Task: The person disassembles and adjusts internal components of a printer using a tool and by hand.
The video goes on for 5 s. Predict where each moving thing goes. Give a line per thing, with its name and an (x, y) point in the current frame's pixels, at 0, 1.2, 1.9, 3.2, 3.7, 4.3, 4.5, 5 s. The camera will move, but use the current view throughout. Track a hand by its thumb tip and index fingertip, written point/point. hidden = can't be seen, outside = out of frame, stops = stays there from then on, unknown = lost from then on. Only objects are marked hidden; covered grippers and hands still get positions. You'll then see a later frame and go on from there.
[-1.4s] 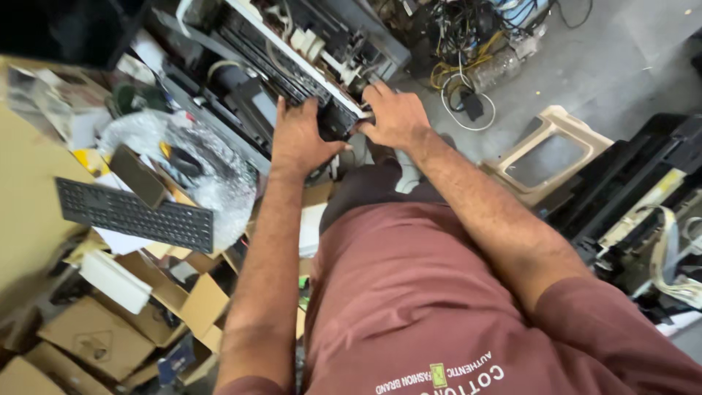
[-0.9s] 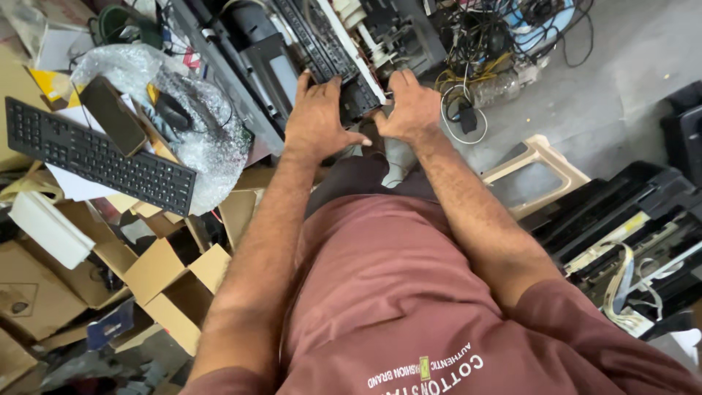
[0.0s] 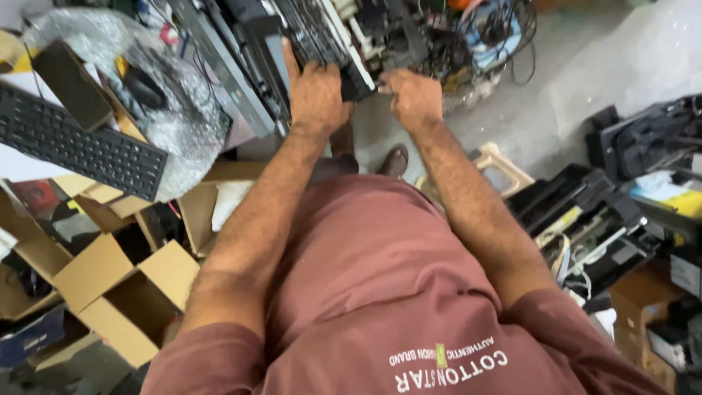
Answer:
left hand: (349, 103)/(331, 79) (351, 123)/(326, 57) (270, 270)/(255, 258) (299, 161)/(310, 175) (342, 126)/(344, 126) (351, 110)/(344, 112) (344, 109)/(333, 111) (337, 111)/(329, 111)
right hand: (392, 89)/(382, 77) (403, 97)/(396, 81) (367, 108)/(369, 109) (328, 125)/(306, 76) (342, 112)/(305, 73) (360, 109)/(324, 77) (356, 78)/(320, 65) (356, 26)/(341, 49)

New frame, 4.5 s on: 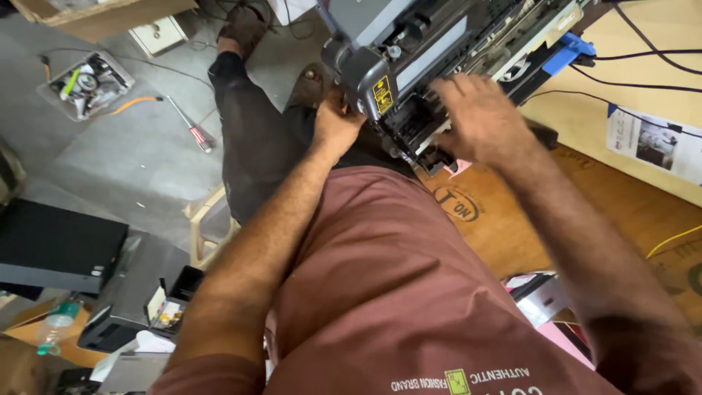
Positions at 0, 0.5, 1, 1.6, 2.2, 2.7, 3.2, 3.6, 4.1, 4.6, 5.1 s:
black print head carriage: (411, 117) (411, 117) (411, 117) (410, 118) (477, 58) (447, 88) (456, 91) (450, 87) (449, 104) (448, 121) (449, 112)
left hand: (368, 106)/(358, 89) (367, 101)/(360, 87) (367, 93)/(361, 81) (368, 94)/(360, 81) (366, 96)/(362, 82) (366, 109)/(349, 97) (332, 154)/(300, 120) (405, 119)/(394, 67) (453, 101)/(476, 88) (421, 124)/(461, 94) (423, 117)/(461, 80)
right hand: (435, 143)/(438, 92) (477, 128)/(450, 110) (468, 123)/(456, 106) (390, 130)/(410, 104) (459, 81)/(506, 39) (437, 111)/(483, 69) (440, 126)/(493, 94) (468, 161)/(505, 151) (406, 172)/(433, 166) (412, 192)/(427, 189) (411, 190)/(423, 186)

